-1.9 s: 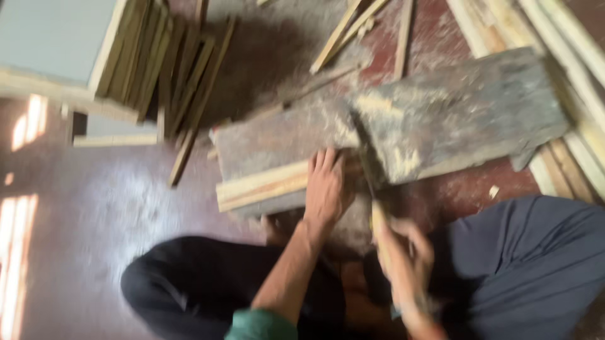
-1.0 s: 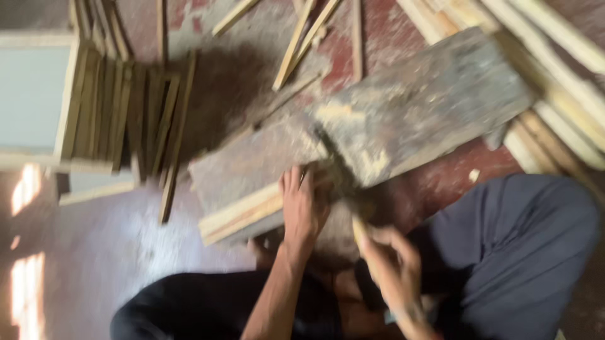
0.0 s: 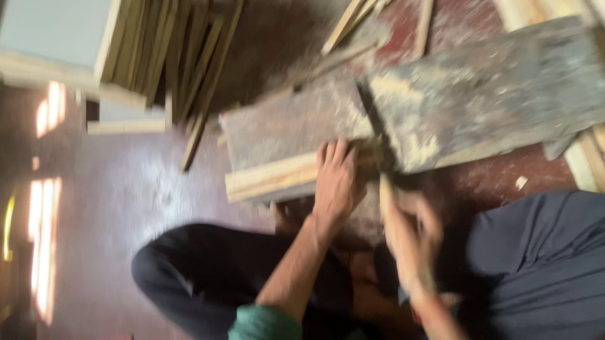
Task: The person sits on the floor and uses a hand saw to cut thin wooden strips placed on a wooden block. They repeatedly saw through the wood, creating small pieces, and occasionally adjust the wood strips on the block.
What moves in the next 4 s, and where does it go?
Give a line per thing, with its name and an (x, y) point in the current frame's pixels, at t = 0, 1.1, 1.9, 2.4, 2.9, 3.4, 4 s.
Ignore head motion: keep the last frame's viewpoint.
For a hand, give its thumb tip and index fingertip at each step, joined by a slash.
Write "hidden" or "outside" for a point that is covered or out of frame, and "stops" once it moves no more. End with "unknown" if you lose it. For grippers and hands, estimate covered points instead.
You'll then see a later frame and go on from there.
hand saw with wooden handle: (382, 168) (365, 136) (377, 170) (367, 150) (371, 159) (363, 146) (366, 129)
bundle of thin wooden strips: (296, 172) (289, 166) (290, 169) (287, 165) (291, 163) (286, 165) (289, 153)
right hand: (384, 191)/(383, 190) (377, 186)/(375, 189) (380, 182)/(380, 189) (378, 196)/(376, 198) (375, 183)/(373, 185) (374, 187)/(374, 185) (381, 168)/(379, 175)

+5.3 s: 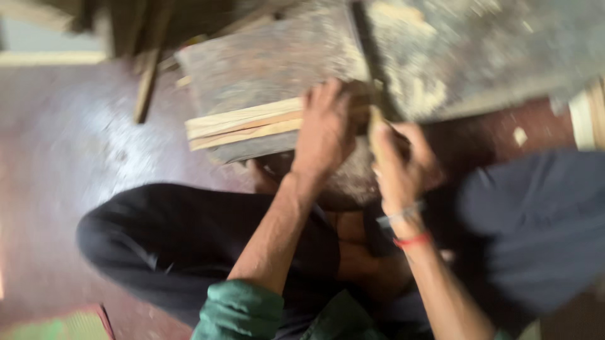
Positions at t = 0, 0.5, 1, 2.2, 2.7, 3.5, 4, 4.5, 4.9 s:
hand saw with wooden handle: (372, 93) (378, 137) (371, 93) (374, 127) (368, 114) (371, 130) (365, 137) (361, 113) (369, 97)
bundle of thin wooden strips: (274, 117) (276, 125) (278, 114) (274, 129) (268, 130) (274, 137) (264, 138) stops
left hand: (348, 143)/(353, 105) (341, 112)/(352, 75) (349, 127)/(354, 98) (346, 130)/(344, 90) (346, 125)/(350, 93) (346, 144)/(347, 108) (341, 134)/(343, 99) stops
right hand: (384, 138)/(383, 141) (384, 159)/(380, 164) (381, 148)/(377, 158) (379, 153)/(375, 162) (380, 157)/(375, 158) (378, 164)/(374, 165) (375, 164)/(368, 164) (375, 155)/(372, 160) (388, 144)/(384, 151)

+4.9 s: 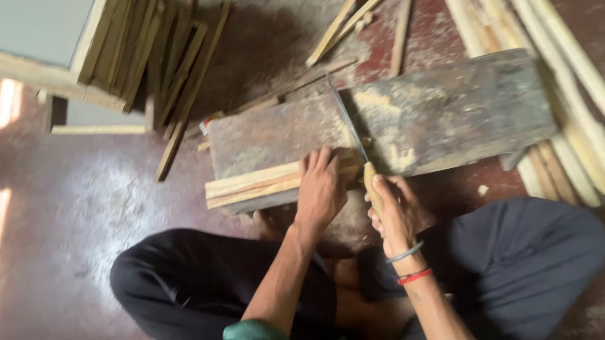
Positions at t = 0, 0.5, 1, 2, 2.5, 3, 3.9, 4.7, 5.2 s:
hand saw with wooden handle: (361, 151) (384, 182) (372, 174) (362, 172) (392, 179) (403, 177) (403, 179) (365, 165) (367, 164)
bundle of thin wooden strips: (281, 178) (281, 184) (292, 186) (281, 183) (278, 187) (280, 177) (283, 160) (283, 173) (281, 173)
left hand: (342, 180)/(341, 155) (345, 178)/(343, 153) (351, 179)/(355, 156) (342, 181)/(346, 160) (342, 179)/(348, 155) (350, 158)/(354, 150) (333, 160)/(334, 134) (335, 170)/(337, 143) (335, 171)/(338, 139)
right hand: (377, 186)/(375, 193) (398, 216)/(392, 218) (388, 213)/(381, 218) (372, 208)/(369, 215) (411, 207)/(393, 208) (421, 213)/(414, 214) (423, 211)/(414, 212) (376, 195)/(375, 186) (376, 195)/(376, 185)

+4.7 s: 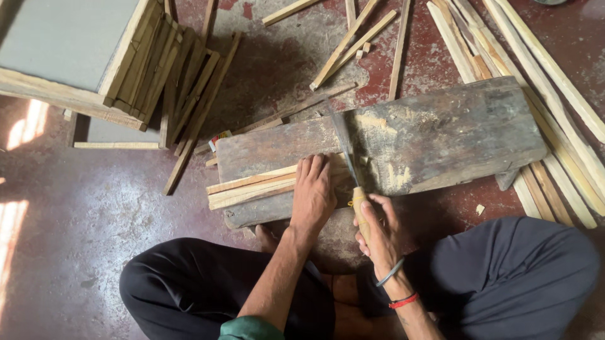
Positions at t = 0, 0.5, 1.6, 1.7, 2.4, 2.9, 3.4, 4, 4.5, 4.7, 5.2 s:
hand saw with wooden handle: (354, 177) (353, 176) (347, 181) (349, 193) (346, 206) (361, 186) (343, 187) (343, 189) (338, 197) (336, 222) (435, 227)
bundle of thin wooden strips: (277, 182) (275, 182) (270, 177) (274, 181) (276, 185) (281, 184) (279, 188) (277, 186) (276, 190) (276, 190) (287, 197)
left hand: (327, 181)/(329, 155) (326, 182)/(330, 151) (328, 185)/(331, 155) (329, 186)/(330, 156) (329, 183)/(332, 156) (330, 193)/(335, 167) (333, 191)/(334, 164) (340, 194)/(332, 165) (331, 190)/(331, 165) (332, 193)/(333, 167) (292, 206)/(299, 172)
right hand: (365, 205)/(365, 197) (365, 205)/(365, 196) (366, 212)/(364, 213) (367, 215)/(363, 216) (367, 222)/(364, 223) (372, 215)/(378, 208) (355, 207)/(370, 204) (355, 199)/(369, 198) (347, 206)/(355, 198) (349, 221)/(358, 205) (424, 247)/(417, 247)

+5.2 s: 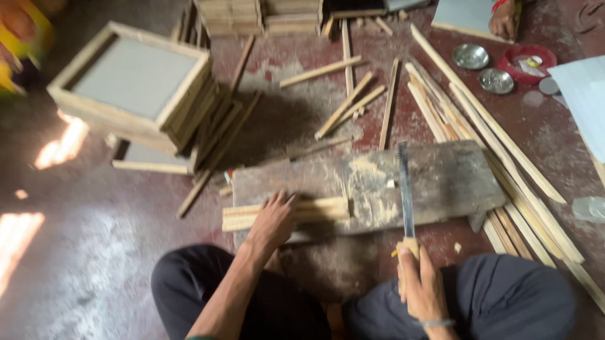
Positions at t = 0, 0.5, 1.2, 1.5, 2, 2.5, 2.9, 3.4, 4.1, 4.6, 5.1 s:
hand saw with wooden handle: (408, 224) (378, 222) (373, 193) stops
bundle of thin wooden strips: (285, 213) (301, 187) (312, 218) (314, 219) (269, 151) (282, 148) (278, 167) (287, 211) (312, 211) (312, 211) (319, 201)
short pale wooden strip: (344, 105) (344, 105) (344, 105) (344, 105) (344, 105) (354, 99) (311, 151) (326, 206) (326, 223) (333, 211) (340, 202)
short pale wooden strip: (358, 107) (358, 107) (358, 107) (358, 107) (358, 107) (360, 99) (334, 153) (313, 230) (326, 224) (337, 211) (348, 199)
left hand: (289, 223)/(298, 193) (305, 190)/(299, 185) (298, 212)/(304, 216) (300, 209)/(315, 208) (264, 146)/(274, 142) (282, 140)/(282, 146) (281, 154)/(269, 159) (298, 201)/(286, 202) (325, 211)/(312, 203) (313, 217)/(308, 205) (342, 217)/(311, 198)
right hand: (402, 253)/(396, 257) (385, 248)/(401, 238) (333, 254)/(345, 242) (324, 259)/(322, 250) (356, 128)/(359, 129) (344, 122)/(352, 127) (357, 192)/(356, 184) (336, 267)/(336, 262) (318, 270)/(322, 264) (318, 256)/(319, 246) (319, 257)/(315, 253)

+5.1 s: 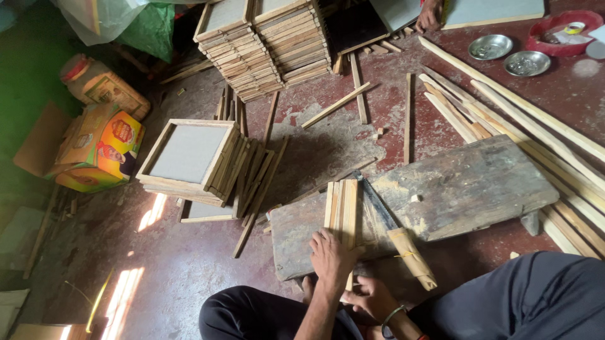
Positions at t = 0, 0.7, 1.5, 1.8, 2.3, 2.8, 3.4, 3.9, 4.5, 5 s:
hand saw with wooden handle: (393, 225) (394, 225) (389, 238) (394, 239) (390, 239) (401, 231) (402, 238) stops
bundle of thin wooden strips: (335, 236) (308, 228) (309, 228) (317, 229) (317, 229) (309, 231) (317, 233) (323, 232) stops
short pale wooden strip: (353, 234) (321, 239) (311, 244) (320, 245) (319, 246) (301, 248) (314, 250) (327, 249) (326, 253) (330, 249)
short pale wooden strip: (346, 234) (315, 235) (299, 239) (308, 240) (307, 240) (288, 245) (301, 248) (317, 245) (318, 248) (324, 245)
left hand: (358, 250)/(325, 234) (308, 258)/(306, 221) (264, 225)/(255, 222) (254, 232)/(272, 243) (253, 228)/(267, 244) (323, 254)/(307, 215) (266, 231)/(275, 234) (251, 246)/(273, 249) (258, 245)/(279, 255) (261, 242)/(279, 253)
right hand: (343, 294)/(342, 289) (400, 264)/(414, 234) (400, 269)/(405, 256) (396, 268)/(404, 255) (389, 269)/(401, 256) (402, 267)/(411, 255) (400, 271)/(412, 258) (396, 274)/(406, 261) (400, 273)/(410, 259) (402, 273)/(417, 261)

